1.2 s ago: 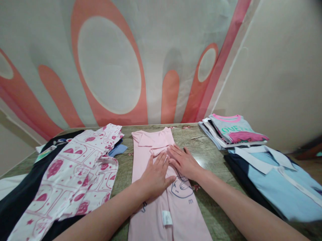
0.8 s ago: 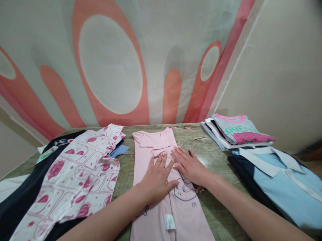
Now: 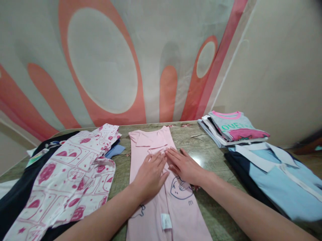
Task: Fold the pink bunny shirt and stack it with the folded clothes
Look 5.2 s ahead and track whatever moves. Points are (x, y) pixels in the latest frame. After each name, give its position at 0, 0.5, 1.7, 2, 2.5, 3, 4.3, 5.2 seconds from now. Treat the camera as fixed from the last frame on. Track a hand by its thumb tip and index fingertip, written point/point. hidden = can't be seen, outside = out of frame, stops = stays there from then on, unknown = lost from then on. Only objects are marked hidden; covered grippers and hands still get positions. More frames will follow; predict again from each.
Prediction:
pink bunny shirt: (158, 179) (158, 175) (157, 169) stops
left hand: (169, 172)/(169, 160) (167, 172)/(167, 153) (168, 170)/(168, 177) (166, 177)/(169, 179) (166, 181)/(168, 180) (165, 186)/(166, 184) (167, 210)/(166, 192) (170, 219)/(170, 190)
right hand: (172, 166)/(166, 153) (172, 166)/(165, 154) (178, 159)/(172, 151) (173, 167)/(164, 161) (180, 195)/(171, 189) (176, 215)/(168, 213) outside (188, 186)/(187, 191)

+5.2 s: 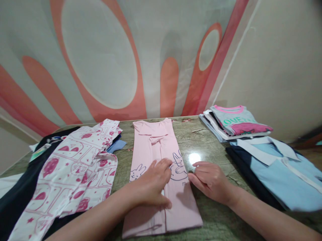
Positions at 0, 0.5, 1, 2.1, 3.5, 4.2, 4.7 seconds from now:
pink bunny shirt: (158, 165) (162, 169) (168, 176) stops
left hand: (172, 209)/(172, 182) (176, 225)/(179, 189) (180, 189)/(184, 177) (177, 185)/(178, 166) (196, 167)/(199, 166) (189, 180)/(192, 173) (196, 198)/(204, 177)
right hand: (189, 179)/(188, 183) (187, 173)/(184, 174) (190, 163)/(184, 154) (188, 139)/(183, 137) (187, 134)/(184, 133) stops

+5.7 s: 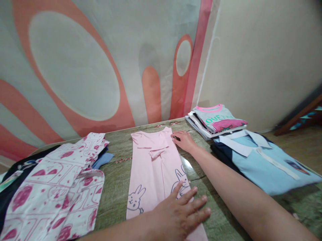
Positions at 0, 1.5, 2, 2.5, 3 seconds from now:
pink bunny shirt: (157, 182) (156, 186) (151, 191) (155, 191) (155, 181)
left hand: outside/(212, 213) (122, 186)/(129, 171) (117, 212)/(131, 190) outside/(129, 224) outside/(116, 229)
right hand: (174, 139)/(171, 136) outside/(152, 228) outside outside (158, 168)/(151, 161)

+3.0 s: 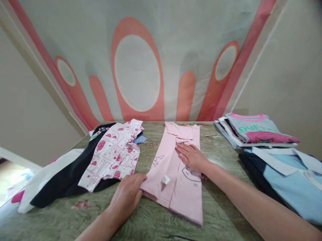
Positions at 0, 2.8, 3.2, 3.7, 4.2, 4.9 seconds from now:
pink bunny shirt: (177, 163) (177, 151) stops
left hand: (138, 188)/(147, 181) (162, 148)/(163, 145) (156, 147)/(161, 145) (162, 151)/(165, 152) (163, 169)/(163, 168) (158, 181)/(159, 184)
right hand: (181, 155)/(175, 148) (170, 166)/(169, 163) (176, 199)/(182, 213) (178, 155)/(173, 156) stops

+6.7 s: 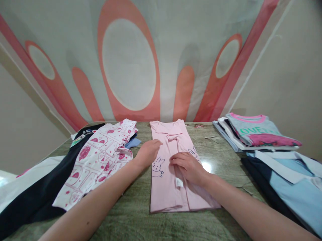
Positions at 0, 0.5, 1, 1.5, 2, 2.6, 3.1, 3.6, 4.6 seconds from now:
left hand: (159, 149)/(164, 147) (156, 155)/(159, 145) (171, 161)/(168, 146) (169, 181)/(171, 163) (165, 184)/(172, 180) (181, 167)/(182, 163) (180, 166)/(182, 159) (179, 166)/(180, 157) (170, 142)/(172, 143)
right hand: (177, 165)/(170, 166) (177, 164)/(170, 167) (183, 156)/(176, 157) (190, 152)/(183, 151) (196, 147)/(190, 145) (192, 148)/(187, 147) (187, 153)/(181, 152) (187, 149)/(183, 147) (187, 149)/(185, 144)

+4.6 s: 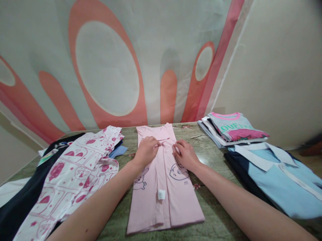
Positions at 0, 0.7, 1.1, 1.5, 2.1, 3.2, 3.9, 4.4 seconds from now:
pink bunny shirt: (160, 168) (160, 168) (160, 168) (161, 168) (160, 169) (161, 176) stops
left hand: (158, 147)/(161, 147) (166, 146)/(167, 146) (165, 145)/(166, 146) (166, 150)/(169, 151) (168, 151)/(166, 152) (173, 161)/(173, 159) (172, 159)/(173, 159) (176, 163)/(178, 163)
right hand: (176, 152)/(174, 147) (174, 155)/(169, 153) (172, 155)/(167, 151) (173, 156)/(167, 153) (178, 149)/(174, 144) (180, 142)/(178, 141) (179, 140)/(177, 139) (181, 139)/(178, 139)

